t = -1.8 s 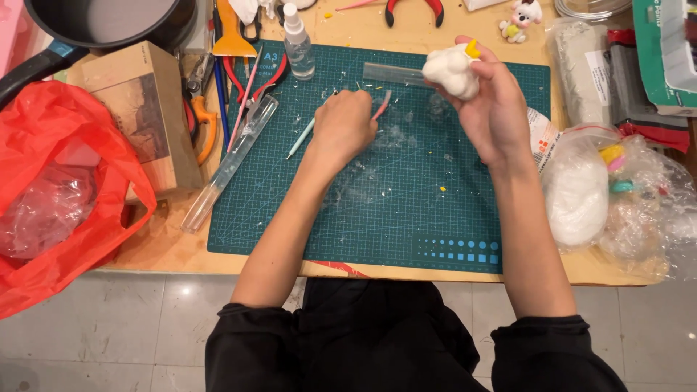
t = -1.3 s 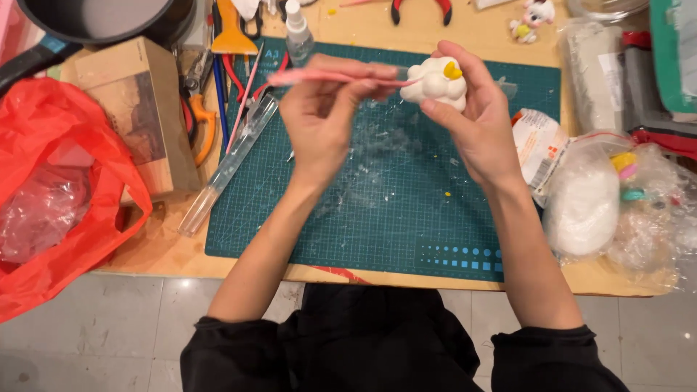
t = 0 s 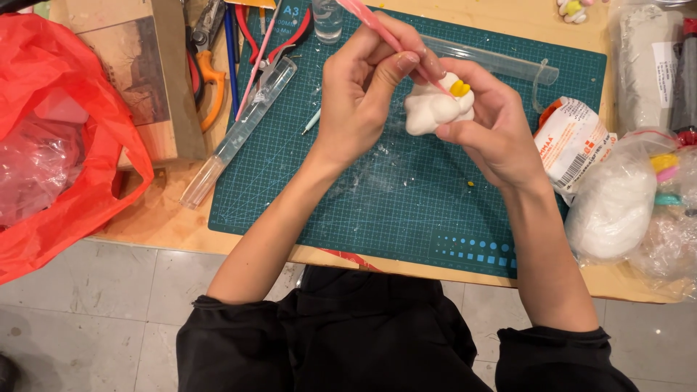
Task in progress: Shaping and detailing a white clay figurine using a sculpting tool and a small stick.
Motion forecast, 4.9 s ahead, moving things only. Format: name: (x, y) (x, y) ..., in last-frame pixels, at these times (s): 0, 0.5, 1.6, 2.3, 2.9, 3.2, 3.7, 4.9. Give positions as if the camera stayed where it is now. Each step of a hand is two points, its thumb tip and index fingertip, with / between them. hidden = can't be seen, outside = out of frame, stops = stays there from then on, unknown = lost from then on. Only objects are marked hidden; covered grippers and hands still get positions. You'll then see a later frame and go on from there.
white clay figurine with yellow detail: (439, 106) (435, 111) (435, 115) (437, 120) (435, 123) (436, 114) (441, 106) (450, 78)
pink sculpting tool: (390, 39) (392, 39) (390, 45) (389, 45) (387, 48) (374, 43) (391, 63) (390, 91)
left hand: (413, 53)/(420, 50) (411, 50)/(415, 52) (409, 55)/(413, 61) (410, 58)/(413, 65) (410, 60)/(414, 65) (402, 56)/(406, 59) (419, 72)/(424, 76) (426, 85)/(420, 84)
right hand: (441, 133)/(433, 65) (461, 105)/(430, 64) (459, 115)/(429, 73) (450, 137)/(426, 80) (450, 142)/(421, 88) (441, 132)/(427, 76) (434, 121)/(432, 71) (443, 103)/(454, 44)

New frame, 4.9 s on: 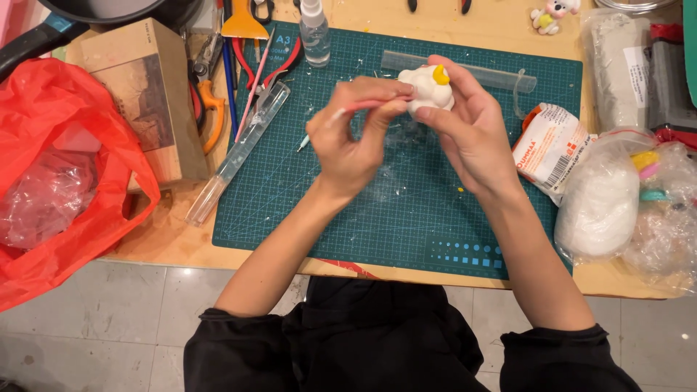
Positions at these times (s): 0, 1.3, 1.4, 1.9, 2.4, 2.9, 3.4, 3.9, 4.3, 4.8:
pink sculpting tool: (366, 106) (379, 121) (379, 120) (396, 134) (385, 133) (386, 133) (383, 132) (377, 129) (368, 119) (365, 111)
left hand: (399, 98)/(393, 97) (410, 104)/(403, 99) (411, 102)/(404, 100) (422, 119)/(417, 110) (420, 112)/(412, 107) (419, 112)/(410, 107) (417, 113)/(410, 109) (414, 112)/(406, 109) (401, 103)/(399, 104) (398, 101)/(397, 105)
right hand: (421, 113)/(429, 58) (406, 112)/(423, 60) (407, 113)/(423, 60) (408, 114)/(426, 59) (407, 115)/(423, 59) (407, 116)/(423, 59) (407, 115)/(423, 60) (408, 112)/(421, 59) (403, 114)/(419, 60) (401, 117)/(417, 61)

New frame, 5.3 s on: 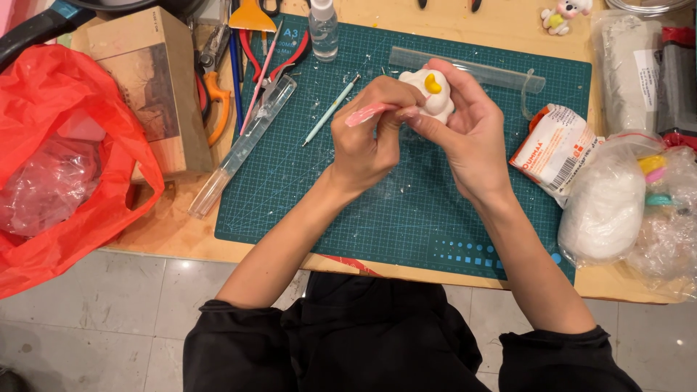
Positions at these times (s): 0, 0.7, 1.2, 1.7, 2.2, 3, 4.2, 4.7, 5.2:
white clay figurine with yellow detail: (426, 95) (426, 95) (426, 96) (425, 105) (419, 113) (421, 112) (411, 120) stops
pink sculpting tool: (381, 108) (384, 112) (384, 112) (383, 77) (390, 61) (389, 65) (379, 51) (381, 54) (377, 62)
left hand: (410, 100)/(409, 105) (409, 105)/(409, 108) (409, 105)/(409, 107) (406, 86)/(407, 88) (401, 79)/(407, 74) (404, 83)/(402, 85) (396, 66)/(401, 71) (397, 73)/(402, 79) (398, 73)/(400, 81)
right hand: (411, 120)/(429, 64) (411, 120)/(427, 64) (411, 121)/(426, 65) (416, 131)/(421, 71) (412, 137)/(412, 78) (413, 136)/(415, 78) (421, 139)/(405, 87) stops

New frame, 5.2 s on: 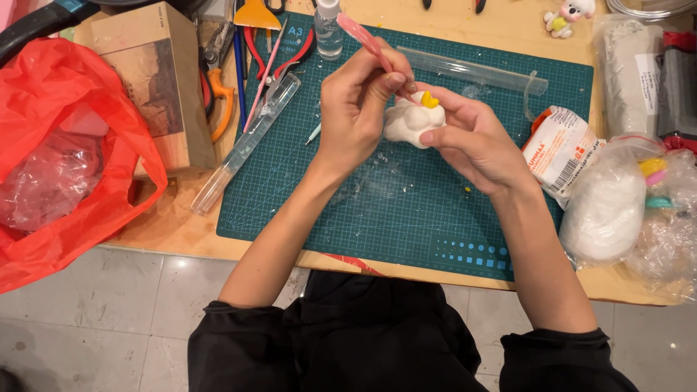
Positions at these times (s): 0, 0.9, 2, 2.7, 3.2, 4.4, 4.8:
white clay figurine with yellow detail: (415, 120) (415, 120) (415, 123) (416, 128) (420, 135) (421, 143) (419, 144)
pink sculpting tool: (381, 58) (389, 71) (384, 65) (371, 53) (373, 56) stops
left hand: (402, 69)/(404, 78) (407, 84)/(408, 89) (404, 76)/(408, 86) (391, 68)/(397, 75) (387, 68)/(395, 78) (395, 76)/(403, 86) (393, 77)/(401, 88)
right hand: (423, 139)/(406, 86) (422, 138)/(406, 87) (425, 142)/(405, 88) (429, 147)/(404, 98) (434, 149)/(408, 102) (435, 161)/(404, 111) (434, 162)/(405, 111)

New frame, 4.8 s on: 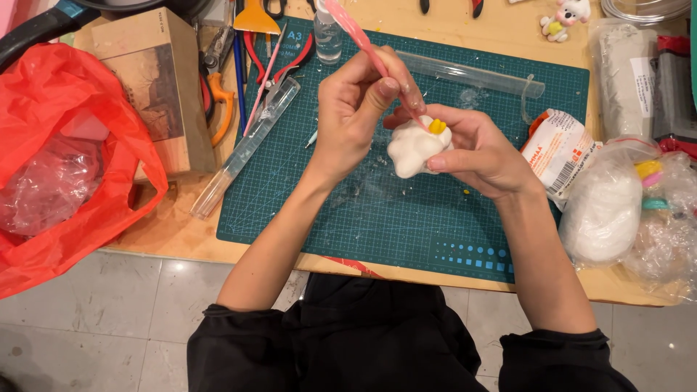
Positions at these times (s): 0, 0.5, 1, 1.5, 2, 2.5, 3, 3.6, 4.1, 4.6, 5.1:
white clay figurine with yellow detail: (419, 146) (418, 145) (420, 142) (422, 135) (424, 133) (425, 130) (425, 128) (429, 124) (434, 119) (436, 125) (433, 136)
pink sculpting tool: (377, 62) (377, 62) (374, 60) (379, 60) (380, 63) (380, 63) (382, 64) (390, 74) (395, 89) (358, 58) (395, 81)
left hand: (394, 80)/(402, 91) (393, 79)/(401, 88) (391, 78)/(399, 87) (393, 77)/(402, 87) (396, 77)/(403, 87) (397, 79)/(405, 88) (401, 81)/(407, 91) (408, 91)/(411, 99) (415, 104)/(416, 108) (384, 74)/(394, 83) (415, 100)/(420, 106)
right hand: (434, 163)/(405, 113) (430, 165)/(402, 115) (427, 164)/(408, 107) (420, 162)/(409, 103) (418, 161)/(411, 102) (416, 157)/(411, 98) (415, 154)/(413, 97) (414, 147)/(413, 92) (417, 140)/(422, 88) (427, 154)/(423, 93) (423, 165)/(419, 107)

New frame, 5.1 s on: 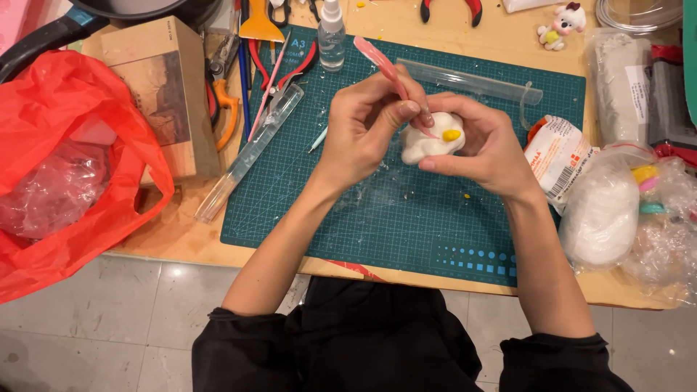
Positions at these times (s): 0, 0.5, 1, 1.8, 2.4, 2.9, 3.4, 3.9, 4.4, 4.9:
white clay figurine with yellow detail: (433, 138) (434, 136) (436, 136) (428, 163) (423, 174) (424, 174) (423, 176) (423, 175) (472, 119) (446, 132)
pink sculpting tool: (396, 84) (395, 88) (399, 93) (408, 86) (428, 98) (431, 99) (431, 97) (434, 101) (389, 66) hidden
left hand: (416, 103)/(421, 109) (414, 107)/(419, 114) (421, 115)/(424, 119) (422, 107)/(428, 113) (428, 120)/(439, 124) (431, 123)/(440, 128) (430, 124)/(435, 129) (432, 123)/(437, 127) (386, 83)/(380, 79) (416, 89)/(432, 90)
right hand: (424, 167)/(419, 110) (421, 166)/(423, 110) (426, 165)/(429, 107) (436, 183)/(418, 142) (433, 193)/(416, 163) (433, 195)/(418, 168) (433, 196)/(415, 168) (432, 196)/(417, 169) (441, 138)/(502, 80) (430, 158)/(478, 67)

